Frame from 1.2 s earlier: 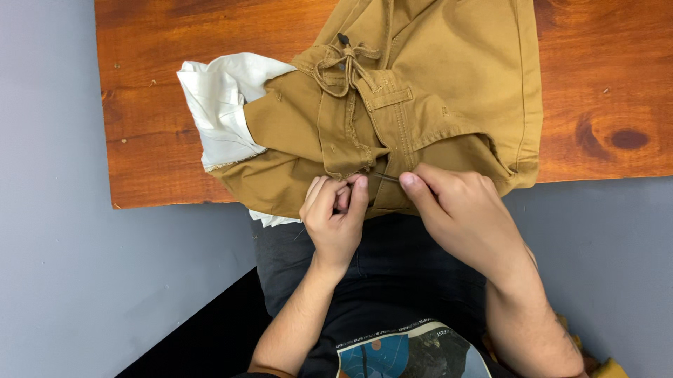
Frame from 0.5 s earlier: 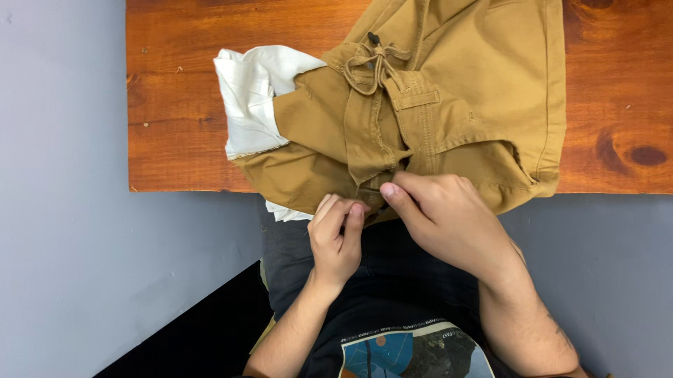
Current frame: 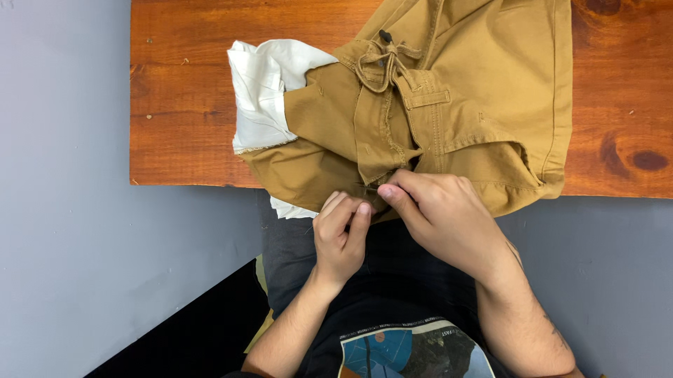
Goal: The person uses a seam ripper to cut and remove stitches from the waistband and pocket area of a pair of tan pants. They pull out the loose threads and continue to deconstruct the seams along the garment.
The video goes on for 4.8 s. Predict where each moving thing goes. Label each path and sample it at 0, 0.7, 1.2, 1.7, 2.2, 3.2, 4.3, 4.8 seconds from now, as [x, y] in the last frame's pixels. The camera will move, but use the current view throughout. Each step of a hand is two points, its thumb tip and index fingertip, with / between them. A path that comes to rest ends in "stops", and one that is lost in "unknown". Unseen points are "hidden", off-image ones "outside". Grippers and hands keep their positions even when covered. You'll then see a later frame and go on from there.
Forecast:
tan pants: [431, 109] [433, 111] [430, 111] [435, 111] [440, 111] [446, 119] [441, 113] [434, 113]
blue-handled thread snips: [376, 190] [370, 193] [377, 203] [474, 201] [486, 103] [482, 116] [406, 220] [406, 219]
left hand: [366, 201]/[375, 214] [371, 206]/[375, 225] [363, 222]/[364, 241] [261, 246]/[261, 235] [372, 194]/[367, 189] [305, 257]/[310, 252] [381, 216]/[379, 216] [384, 217]/[382, 221]
right hand: [388, 187]/[399, 208] [382, 192]/[392, 211] [385, 198]/[395, 219] [422, 221]/[437, 163] [459, 114]/[479, 136] [450, 126]/[482, 142] [410, 213]/[417, 249] [410, 207]/[416, 244]

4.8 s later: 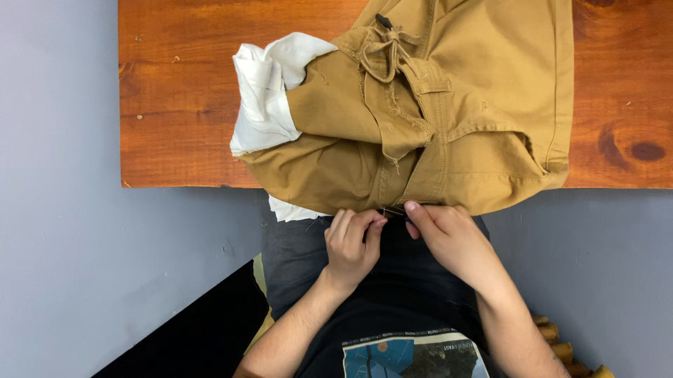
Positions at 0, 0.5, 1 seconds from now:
blue-handled thread snips: [404, 215] [399, 214] [447, 219]
left hand: [382, 214]/[380, 218] [384, 215]/[382, 220] [241, 248]/[218, 235]
right hand: [408, 203]/[415, 240] [404, 208]/[415, 240] [430, 225]/[441, 239]

